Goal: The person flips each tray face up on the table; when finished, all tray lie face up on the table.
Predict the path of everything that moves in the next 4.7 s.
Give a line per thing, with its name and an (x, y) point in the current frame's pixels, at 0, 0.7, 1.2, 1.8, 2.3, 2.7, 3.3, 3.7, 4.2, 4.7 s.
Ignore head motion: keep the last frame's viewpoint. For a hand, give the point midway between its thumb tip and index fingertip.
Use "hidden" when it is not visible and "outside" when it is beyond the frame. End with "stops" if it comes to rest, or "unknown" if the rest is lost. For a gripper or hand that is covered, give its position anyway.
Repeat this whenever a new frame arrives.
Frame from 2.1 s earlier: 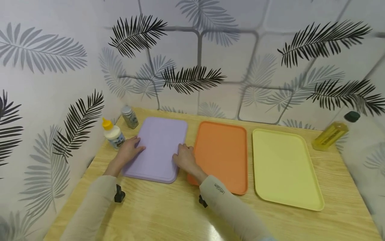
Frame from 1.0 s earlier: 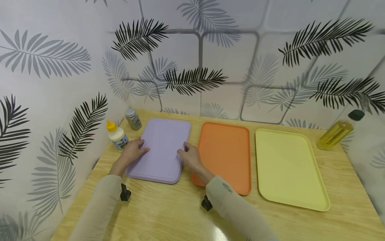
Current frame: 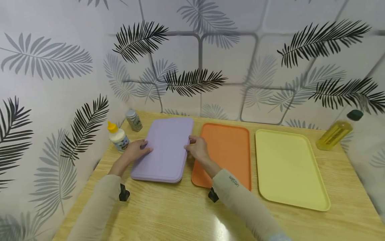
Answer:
purple tray: (165, 149) (166, 149) (167, 149) (167, 148) (166, 147) (165, 146) (165, 144) (165, 143) (164, 141) (163, 138)
left hand: (154, 143) (155, 154) (154, 164) (153, 166) (152, 167) (152, 167) (152, 169) (154, 171) (155, 172) (155, 166)
right hand: (188, 140) (189, 139) (190, 138) (190, 137) (189, 134) (188, 131) (185, 126) (181, 123) (176, 120) (174, 117)

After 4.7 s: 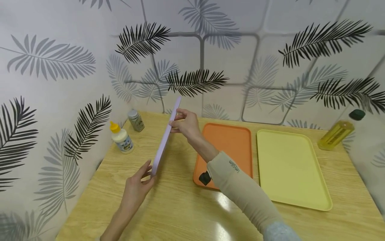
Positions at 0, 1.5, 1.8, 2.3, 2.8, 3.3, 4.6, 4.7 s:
purple tray: (165, 138) (164, 140) (163, 141) (161, 143) (162, 145) (163, 149) stops
left hand: (157, 165) (150, 153) (146, 152) (139, 150) (137, 147) (142, 140) (145, 143) (146, 143)
right hand: (176, 117) (185, 145) (186, 149) (186, 152) (190, 151) (192, 153) (192, 147) (192, 147)

